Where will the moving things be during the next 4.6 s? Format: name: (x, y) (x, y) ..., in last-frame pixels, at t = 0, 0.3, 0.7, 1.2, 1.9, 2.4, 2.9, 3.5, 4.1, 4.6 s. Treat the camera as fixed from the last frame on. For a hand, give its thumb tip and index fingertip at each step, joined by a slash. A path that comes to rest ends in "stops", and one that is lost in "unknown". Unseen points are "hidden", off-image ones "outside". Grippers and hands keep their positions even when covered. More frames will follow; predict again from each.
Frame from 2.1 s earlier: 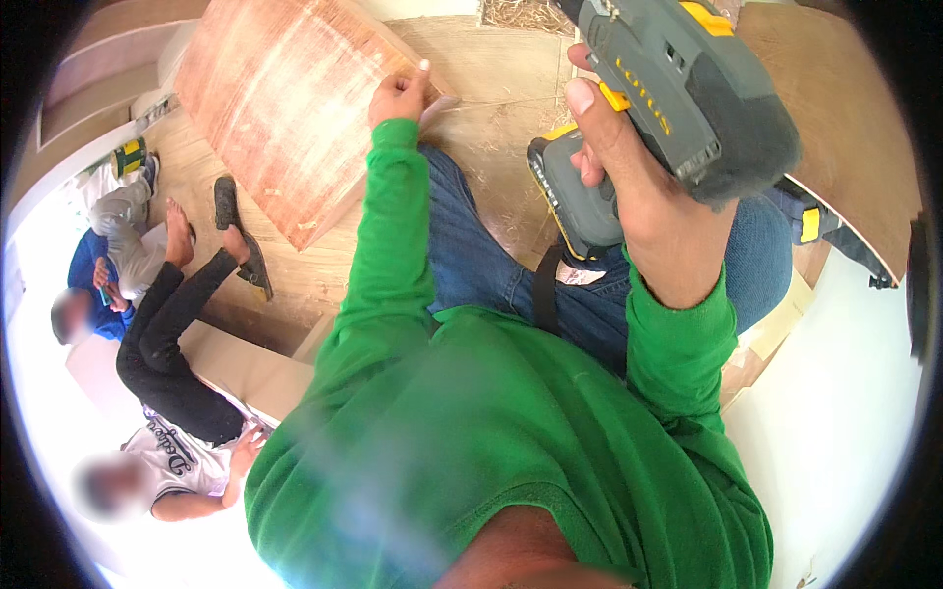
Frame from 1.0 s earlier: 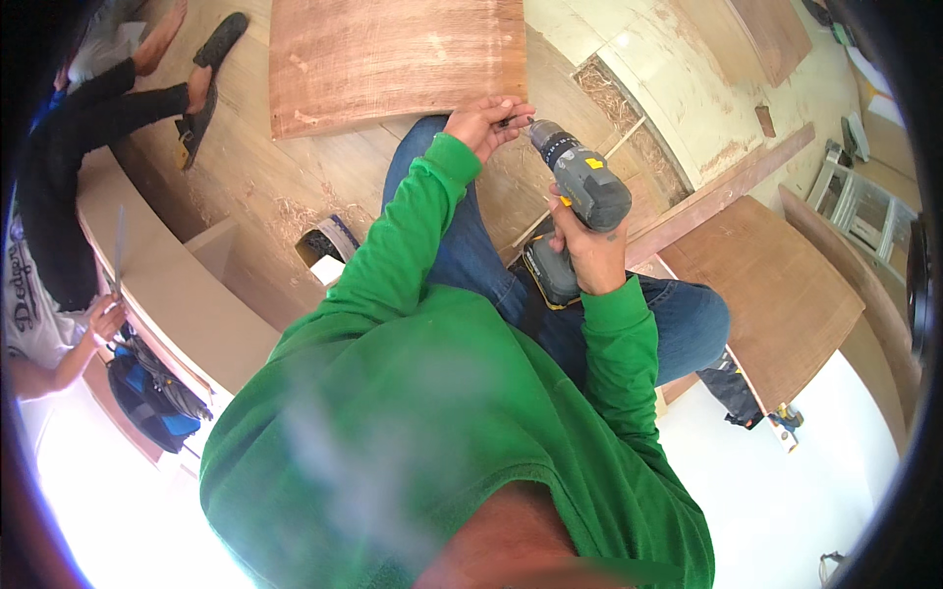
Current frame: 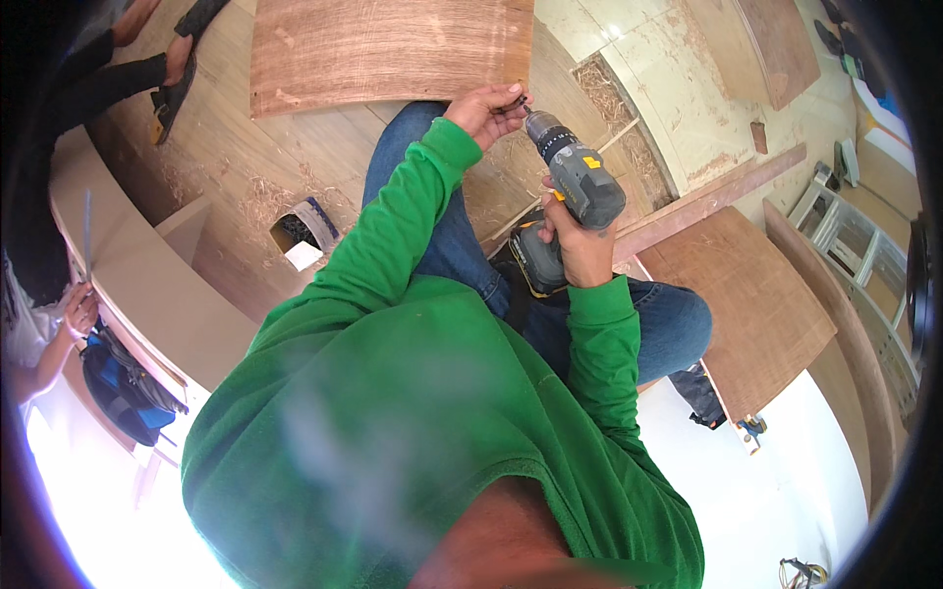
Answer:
gray and yellow cordless drill: (579, 180) (580, 178) (575, 178) (565, 175) (571, 149) (570, 152) (567, 159) (569, 159) (580, 149) (579, 145)
handful of small black screws: (510, 107) (512, 108) (512, 118) (517, 139) (520, 129) (523, 130) (517, 128) (515, 130) hidden hidden
left hand: (512, 85)/(525, 94) (513, 86)/(526, 96) (517, 92)/(530, 104) (522, 116)/(537, 119) (522, 105)/(533, 109) (525, 105)/(536, 109) (524, 102)/(537, 106) (525, 106)/(534, 110) (505, 98)/(512, 122) (508, 103)/(515, 123)
right hand: (544, 198)/(548, 180) (546, 195)/(549, 178) (542, 197)/(551, 185) (541, 201)/(553, 188) (548, 173)/(558, 166) (549, 177)/(559, 164) (544, 184)/(555, 168) (546, 184)/(558, 167) (558, 173)/(559, 160) (557, 167)/(562, 157)

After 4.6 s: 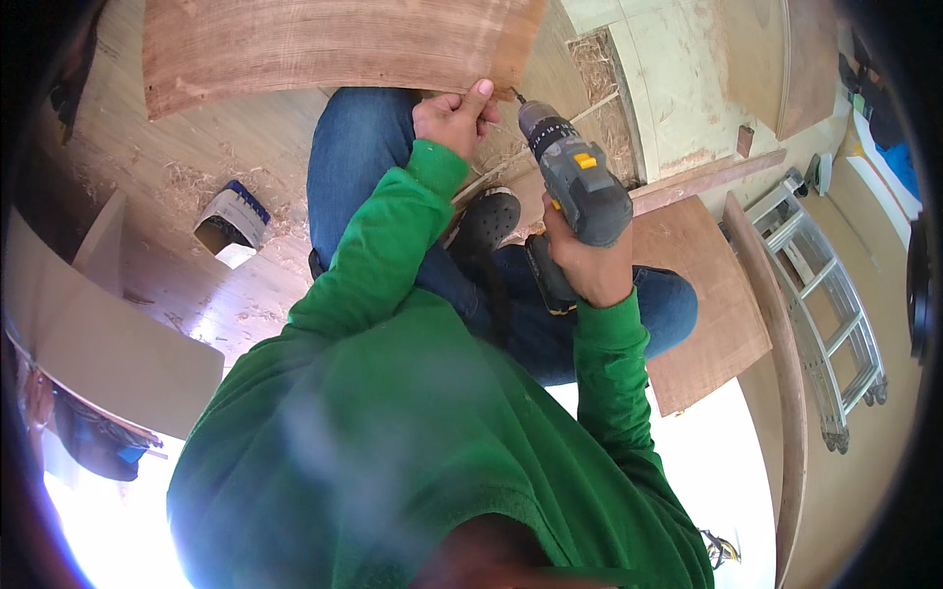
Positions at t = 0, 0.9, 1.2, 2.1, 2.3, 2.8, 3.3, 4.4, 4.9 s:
gray and yellow cordless drill: (578, 180) (573, 176) (563, 182) (559, 198) (556, 189) (655, 149) (743, 191) (729, 158) (741, 186)
left hand: (489, 84)/(491, 107) (491, 90)/(495, 116) (491, 93)/(496, 120) (492, 111)/(499, 123) (491, 109)/(497, 121) (506, 84)/(498, 108) (507, 70)/(476, 73) (245, 157)/(228, 158) outside
right hand: (546, 205)/(553, 188) (546, 211)/(559, 182) (540, 225)/(558, 181) (550, 218)/(564, 190) (533, 214)/(567, 176) (615, 168)/(617, 143) (737, 176)/(737, 148) (741, 142)/(740, 128) (759, 171)/(759, 166)

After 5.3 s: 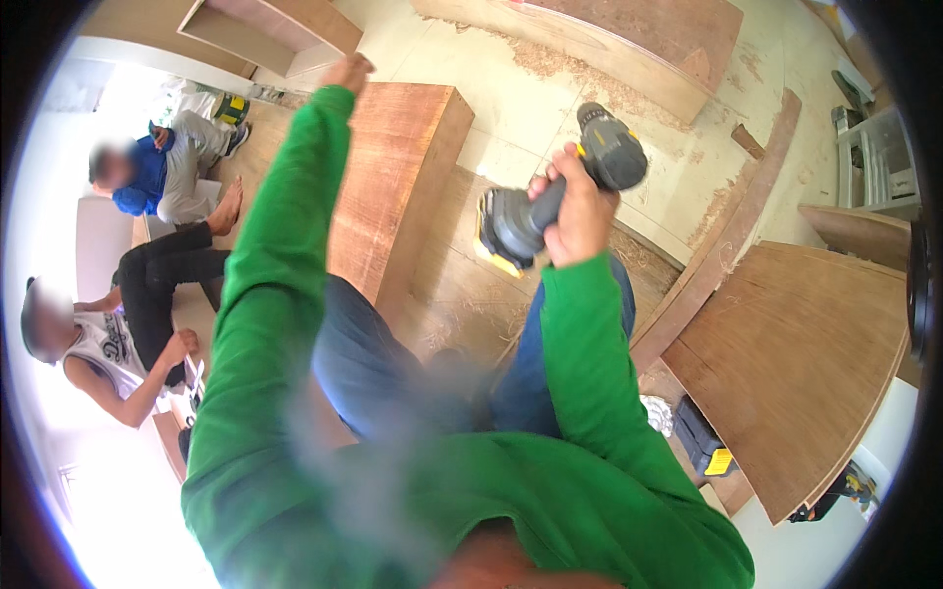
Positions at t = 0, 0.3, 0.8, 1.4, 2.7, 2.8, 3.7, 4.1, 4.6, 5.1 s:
gray and yellow cordless drill: (582, 174) (641, 258) (590, 196) (545, 176) (505, 193) (506, 194) (499, 194) (488, 161) (472, 143) (472, 122)
handful of small black screws: hidden hidden hidden hidden (466, 189) (467, 185) (474, 181) (487, 177) hidden hidden
left hand: (373, 65)/(373, 66) (455, 104)/(447, 83) (475, 152)/(473, 127) (474, 144)/(464, 125) (464, 172)/(472, 173) (464, 168)/(473, 169) (466, 163)/(477, 166) (481, 158)/(494, 154) (481, 158)/(495, 154) (438, 166)/(446, 165)
right hand: (556, 154)/(569, 147) (609, 244)/(617, 222) (558, 192)/(569, 179) (523, 164)/(529, 165) (486, 213)/(498, 198) (486, 216)/(498, 200) (484, 220)/(494, 196) (480, 187)/(489, 162) (468, 163)/(473, 148) (464, 142)/(472, 134)

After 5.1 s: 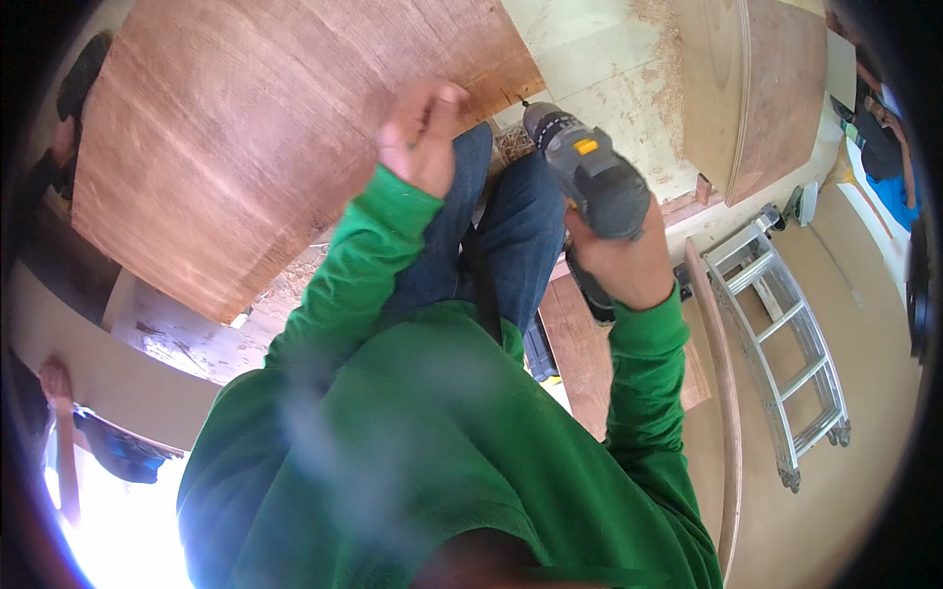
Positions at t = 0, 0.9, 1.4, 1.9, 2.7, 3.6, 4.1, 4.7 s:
gray and yellow cordless drill: (592, 174) (614, 153) (614, 148) (618, 140) (589, 158) (568, 247) (549, 238) (530, 241)
left hand: (448, 97)/(459, 97) (334, 89)/(321, 69) (336, 91)/(324, 72) (335, 95)/(325, 77) (330, 94)/(322, 67) (521, 113)/(525, 111) (483, 102)/(484, 109) (474, 92)/(486, 79)
right hand: (566, 211)/(576, 187) (593, 184)/(598, 174) (596, 185)/(599, 169) (607, 180)/(606, 157) (565, 186)/(561, 163) (536, 259)/(550, 235) (516, 257)/(533, 233) (511, 262)/(526, 219)

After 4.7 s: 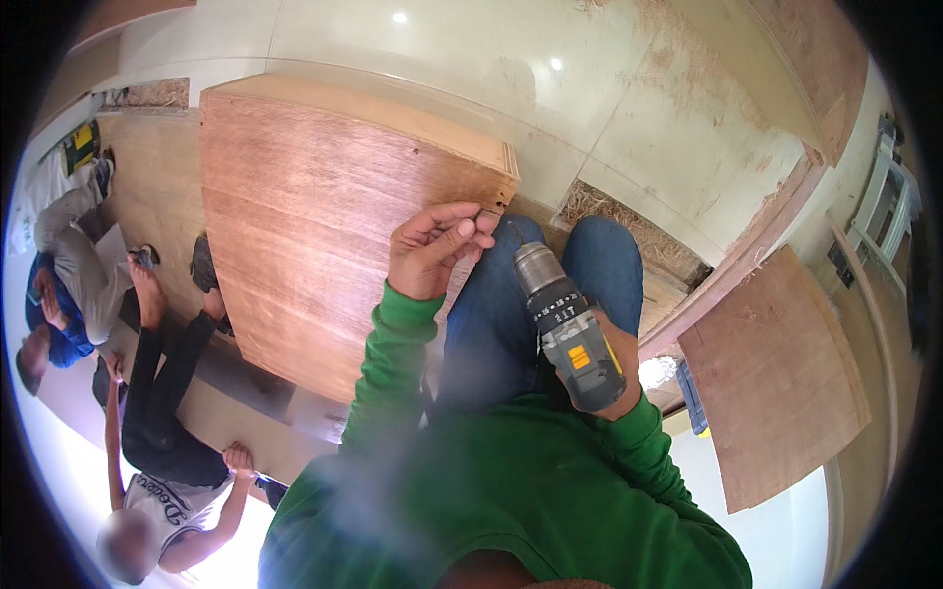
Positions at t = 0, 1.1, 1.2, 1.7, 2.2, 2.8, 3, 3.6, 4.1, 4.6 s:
gray and yellow cordless drill: (572, 339) (588, 330) (592, 326) (558, 313) (553, 303) (552, 303) (549, 303) (556, 298) (559, 296) (558, 279)
handful of small black screws: hidden (507, 235) (509, 234) hidden hidden hidden hidden (392, 243) (400, 246) (401, 236)
left hand: (460, 225)/(471, 202) (500, 206)/(524, 202) (502, 205)/(525, 199) (497, 195)/(529, 186) (495, 193)/(529, 186) (485, 214)/(511, 219) (486, 234)/(508, 233) (391, 228)/(388, 251) (402, 228)/(391, 236) (405, 223)/(395, 226)
right hand: (551, 365)/(563, 318) (571, 352)/(581, 311) (573, 351)/(584, 305) (546, 363)/(569, 285) (549, 360)/(563, 281) (544, 357)/(576, 291) (541, 361)/(575, 292) (537, 349)/(576, 284) (547, 334)/(570, 271) (574, 327)/(580, 264)

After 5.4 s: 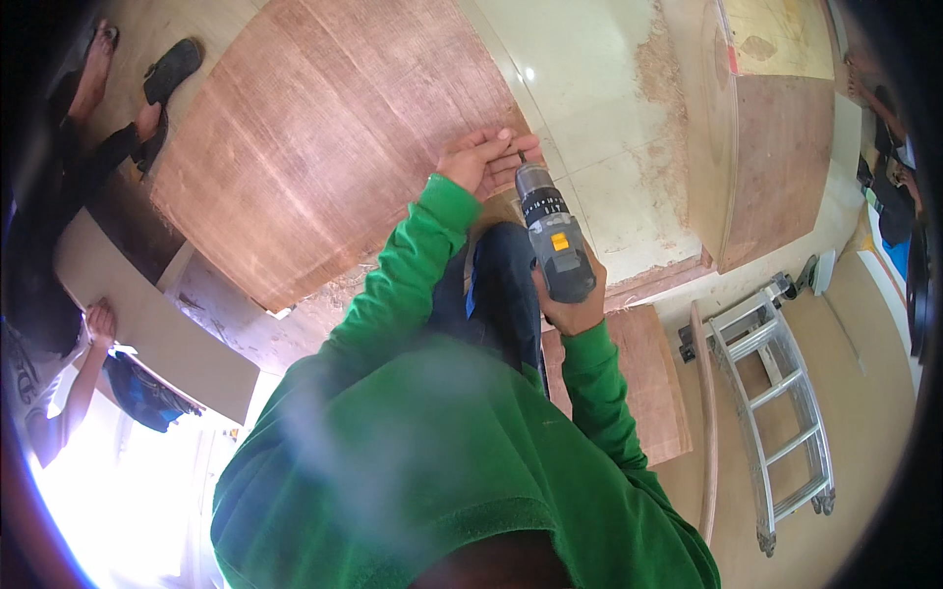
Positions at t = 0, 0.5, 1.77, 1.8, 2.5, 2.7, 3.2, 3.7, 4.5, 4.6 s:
gray and yellow cordless drill: (556, 240) (550, 217) (518, 146) (518, 145) (559, 149) (526, 150) (560, 165) (567, 155) (542, 144) (545, 143)
left hand: (502, 131)/(516, 134) (501, 118)/(524, 123) (475, 89)/(496, 95) (469, 92)/(489, 100) (391, 87)/(382, 79) (392, 87)/(384, 82) (487, 84)/(497, 94) (501, 75)/(516, 80) (494, 80)/(512, 84) (494, 80)/(513, 85)
right hand: (533, 274)/(553, 234) (531, 251)/(555, 198) (510, 186)/(528, 153) (510, 186)/(528, 153) (545, 194)/(555, 149) (526, 197)/(535, 152) (543, 214)/(558, 170) (547, 194)/(559, 163) (528, 183)/(537, 153) (529, 182)/(539, 153)

